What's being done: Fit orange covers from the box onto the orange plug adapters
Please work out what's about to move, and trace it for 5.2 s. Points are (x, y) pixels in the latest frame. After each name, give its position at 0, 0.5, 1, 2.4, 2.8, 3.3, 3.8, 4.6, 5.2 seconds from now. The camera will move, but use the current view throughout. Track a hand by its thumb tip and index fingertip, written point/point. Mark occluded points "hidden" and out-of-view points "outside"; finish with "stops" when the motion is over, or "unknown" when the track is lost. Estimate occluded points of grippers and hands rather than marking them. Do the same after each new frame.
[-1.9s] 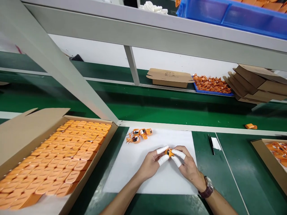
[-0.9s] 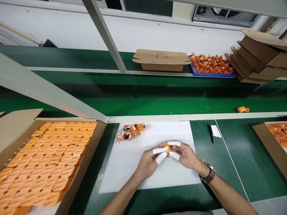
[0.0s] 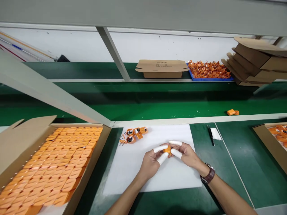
orange plug adapter: (232, 112) (232, 112) (232, 112) (232, 112) (232, 112) (232, 112) (161, 148) (156, 166) (160, 156)
left hand: (168, 154)/(169, 148) (157, 146)/(161, 142) (166, 153)/(164, 144) outside/(14, 210) (119, 169)/(122, 165) (170, 168)/(165, 171) (164, 154)/(168, 149) (168, 157)/(168, 149) (164, 151)/(165, 146)
right hand: (172, 152)/(168, 143) (174, 146)/(169, 144) (175, 148)/(170, 146) (176, 150)/(174, 143) (172, 151)/(169, 147) (199, 121)/(199, 112) (174, 140)/(170, 132) (169, 161)/(166, 154) (169, 159)/(165, 152)

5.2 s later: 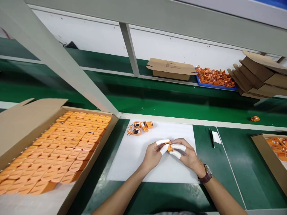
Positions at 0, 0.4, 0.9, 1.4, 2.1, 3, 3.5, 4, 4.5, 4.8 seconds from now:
orange plug adapter: (170, 148) (171, 147) (170, 146) (172, 147) (166, 142) (172, 147) (172, 146) stops
left hand: (169, 146)/(170, 142) (171, 149)/(172, 142) (170, 149)/(172, 142) (170, 149)/(172, 144) (161, 141)/(162, 135) (172, 152)/(172, 143) (174, 149)/(172, 144) (174, 149)/(173, 144) (172, 149)/(174, 144) (172, 147)/(173, 142)
right hand: (173, 154)/(171, 146) (172, 154)/(171, 145) (171, 149)/(169, 143) (175, 149)/(171, 140) (178, 142)/(174, 139) (175, 148)/(171, 141) (175, 149)/(171, 142) (176, 149)/(171, 142) (176, 148)/(171, 141) (176, 149)/(172, 139)

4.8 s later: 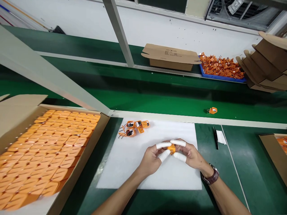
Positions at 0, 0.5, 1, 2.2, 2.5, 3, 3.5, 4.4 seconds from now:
orange plug adapter: (172, 149) (171, 147) (171, 149) (173, 147) (171, 148) (114, 172) (15, 214) hidden
right hand: (175, 155)/(171, 143) (173, 152)/(170, 142) (183, 138)/(184, 125) (172, 130)/(171, 123) (174, 131)/(171, 125) (174, 127)/(172, 121) (175, 129)/(172, 122) (174, 129)/(170, 125)

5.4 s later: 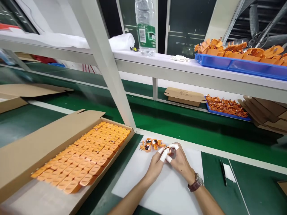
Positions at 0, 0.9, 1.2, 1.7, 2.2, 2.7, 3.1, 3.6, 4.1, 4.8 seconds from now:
orange plug adapter: (169, 150) (169, 169) (170, 168) (171, 169) (172, 170) (171, 174) (171, 171) (170, 170) (172, 168) (172, 168)
left hand: (166, 150)/(169, 148) (169, 168)/(171, 163) (170, 170)/(173, 162) (170, 170)/(174, 165) (172, 171)/(174, 166) (171, 176)/(174, 170) (166, 164)/(170, 162) (171, 175)/(172, 164) (170, 171)/(173, 165) (171, 172)/(172, 166)
right hand: (168, 156)/(168, 147) (173, 176)/(170, 166) (172, 175)/(169, 166) (172, 170)/(170, 164) (175, 168)/(171, 166) (182, 166)/(177, 162) (178, 162)/(174, 157) (174, 169)/(171, 161) (174, 168)/(170, 163) (173, 169)/(170, 165)

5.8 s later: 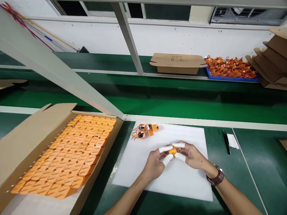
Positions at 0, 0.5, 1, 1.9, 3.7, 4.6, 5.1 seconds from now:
orange plug adapter: (173, 151) (173, 151) (170, 153) (164, 154) hidden hidden hidden
left hand: (174, 157)/(173, 149) (174, 156)/(173, 149) (171, 158)/(170, 148) (160, 152)/(163, 145) (33, 213)/(39, 194) unknown
right hand: (175, 155)/(170, 149) (174, 152)/(170, 148) (179, 146)/(175, 143) (180, 146)/(175, 143) (181, 147)/(179, 140) (181, 147)/(179, 140) (196, 135)/(192, 131)

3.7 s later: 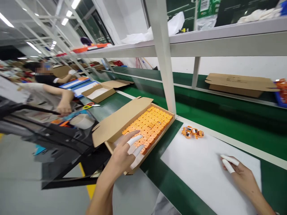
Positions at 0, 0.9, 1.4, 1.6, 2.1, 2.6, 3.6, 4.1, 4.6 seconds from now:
orange plug adapter: outside outside outside outside (272, 153) (227, 165) (219, 162) (221, 163) (224, 165)
right hand: (225, 163)/(222, 157) (224, 164)/(222, 156) (250, 159)/(244, 152) outside (260, 155)/(259, 144) (224, 168)/(223, 160) (218, 172)/(216, 163) (219, 167)/(215, 159) (223, 171)/(217, 160)

